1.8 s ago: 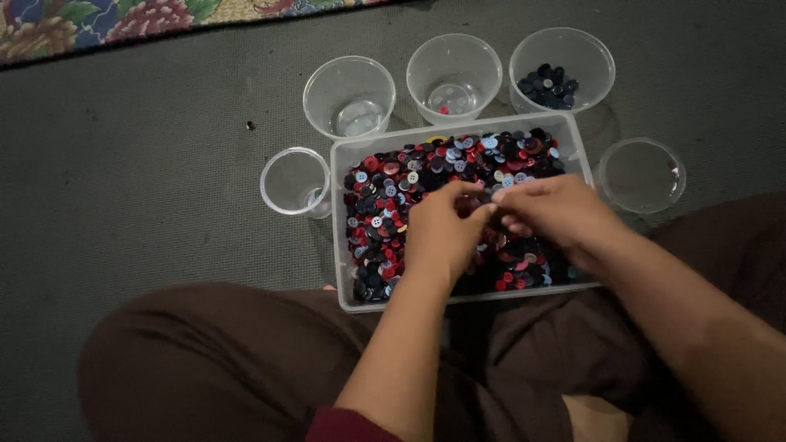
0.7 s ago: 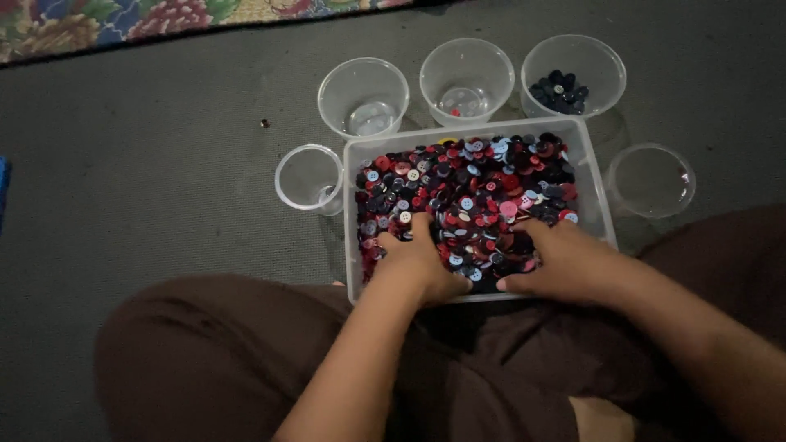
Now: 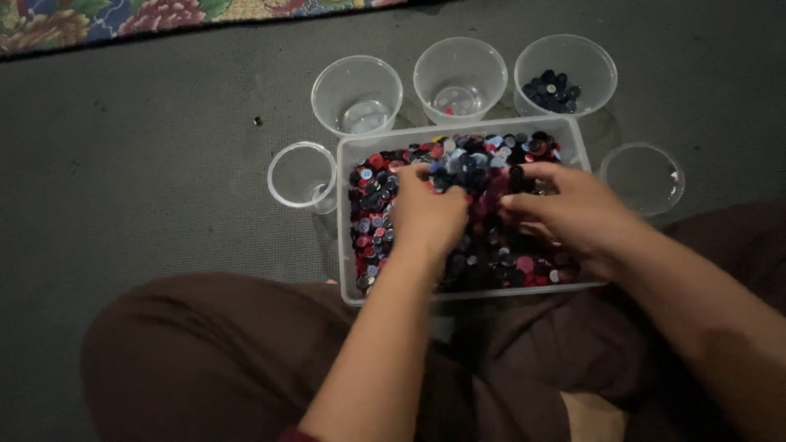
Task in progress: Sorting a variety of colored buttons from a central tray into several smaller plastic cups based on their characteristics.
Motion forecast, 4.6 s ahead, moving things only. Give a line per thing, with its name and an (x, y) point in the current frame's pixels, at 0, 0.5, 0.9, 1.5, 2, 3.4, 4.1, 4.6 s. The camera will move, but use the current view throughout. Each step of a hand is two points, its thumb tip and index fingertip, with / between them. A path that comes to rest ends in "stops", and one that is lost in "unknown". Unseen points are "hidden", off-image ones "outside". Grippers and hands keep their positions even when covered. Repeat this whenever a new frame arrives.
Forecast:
dark navy button: hidden hidden hidden (441, 188) (497, 192) hidden hidden hidden
left hand: (455, 195)/(431, 174) (449, 213)/(451, 208) (453, 206)/(446, 195) (439, 198)/(440, 199) (486, 199)/(488, 190) (470, 216)/(464, 203) (493, 215)/(485, 212) (468, 179)/(466, 183)
right hand: (499, 205)/(518, 171) (512, 209)/(511, 194) (493, 208)/(493, 188) (528, 204)/(520, 185) (501, 202)/(502, 183) (512, 214)/(510, 206) (554, 133)/(546, 133) (506, 199)/(508, 184)

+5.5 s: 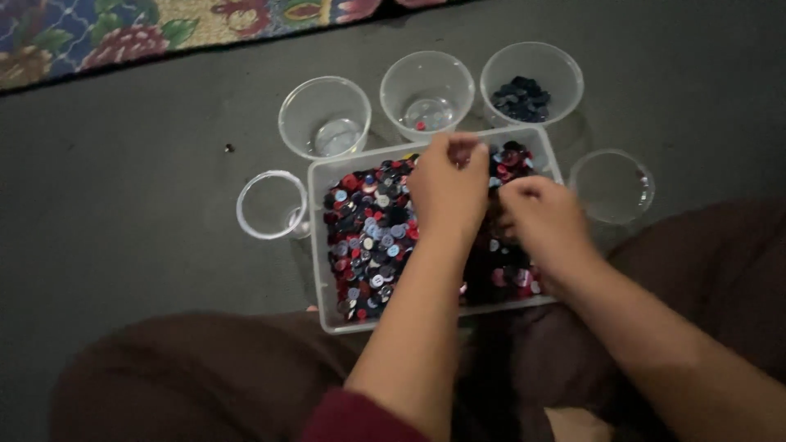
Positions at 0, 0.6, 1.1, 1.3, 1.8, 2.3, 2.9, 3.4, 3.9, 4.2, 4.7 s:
left hand: (482, 148)/(475, 145) (448, 248)/(446, 240) (449, 230)/(443, 223) (447, 222)/(444, 217) (456, 219)/(450, 216) (460, 217)/(466, 205) (437, 248)/(438, 239) (449, 253)/(447, 251) (444, 260)/(436, 243) (430, 264)/(424, 249) (435, 237)/(428, 225)
right hand: (506, 195)/(505, 196) (506, 177)/(516, 160) (545, 108)/(560, 81) (484, 190)/(479, 168) (472, 223)/(464, 203) (489, 195)/(488, 184) (497, 204)/(486, 188) (475, 265)/(468, 258) (476, 276)/(472, 248) (481, 270)/(479, 259) (481, 248)/(476, 228)

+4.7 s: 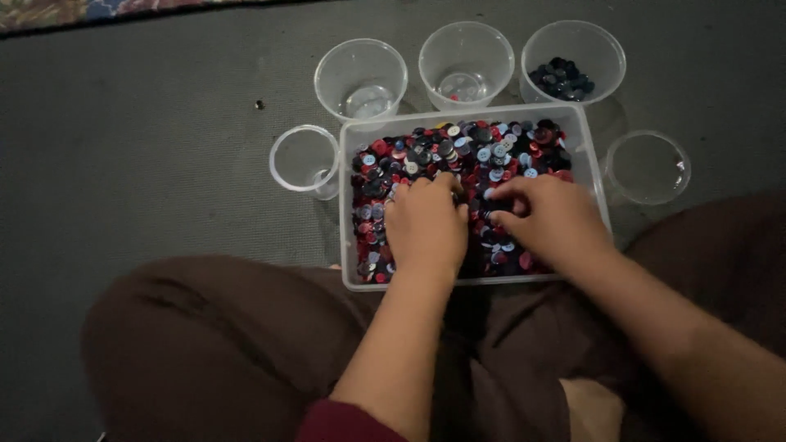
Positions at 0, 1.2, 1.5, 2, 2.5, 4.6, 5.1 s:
dark navy button: hidden (518, 176) (539, 152) hidden hidden hidden hidden
left hand: (459, 209)/(452, 197) (459, 210)/(459, 212) (450, 209)/(449, 208) (457, 210)/(461, 201) (447, 220)/(418, 196) (450, 223)/(430, 196) (453, 229)/(430, 201)
right hand: (502, 223)/(498, 204) (527, 191)/(521, 172) (545, 167)/(539, 152) (570, 85)/(579, 61) (526, 242)/(536, 235) unknown

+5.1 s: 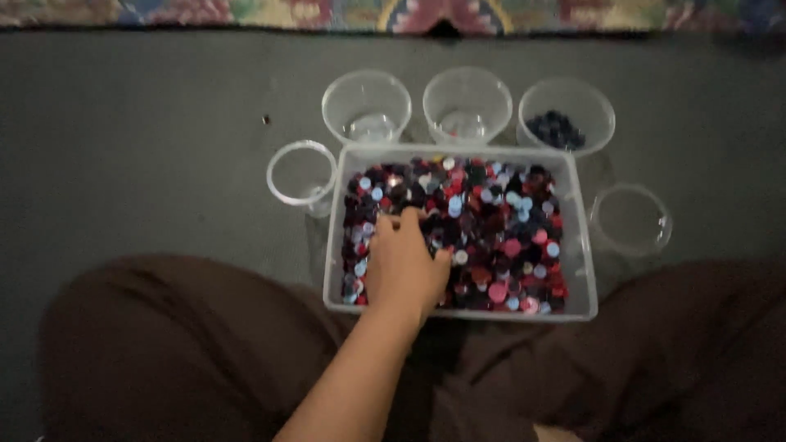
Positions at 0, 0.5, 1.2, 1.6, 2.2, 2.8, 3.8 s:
left hand: (441, 254)/(421, 225) (454, 256)/(432, 224) (464, 248)/(458, 241) (436, 235)/(442, 236) (466, 242)/(462, 232) (470, 243)/(466, 239) (460, 225)/(453, 210)

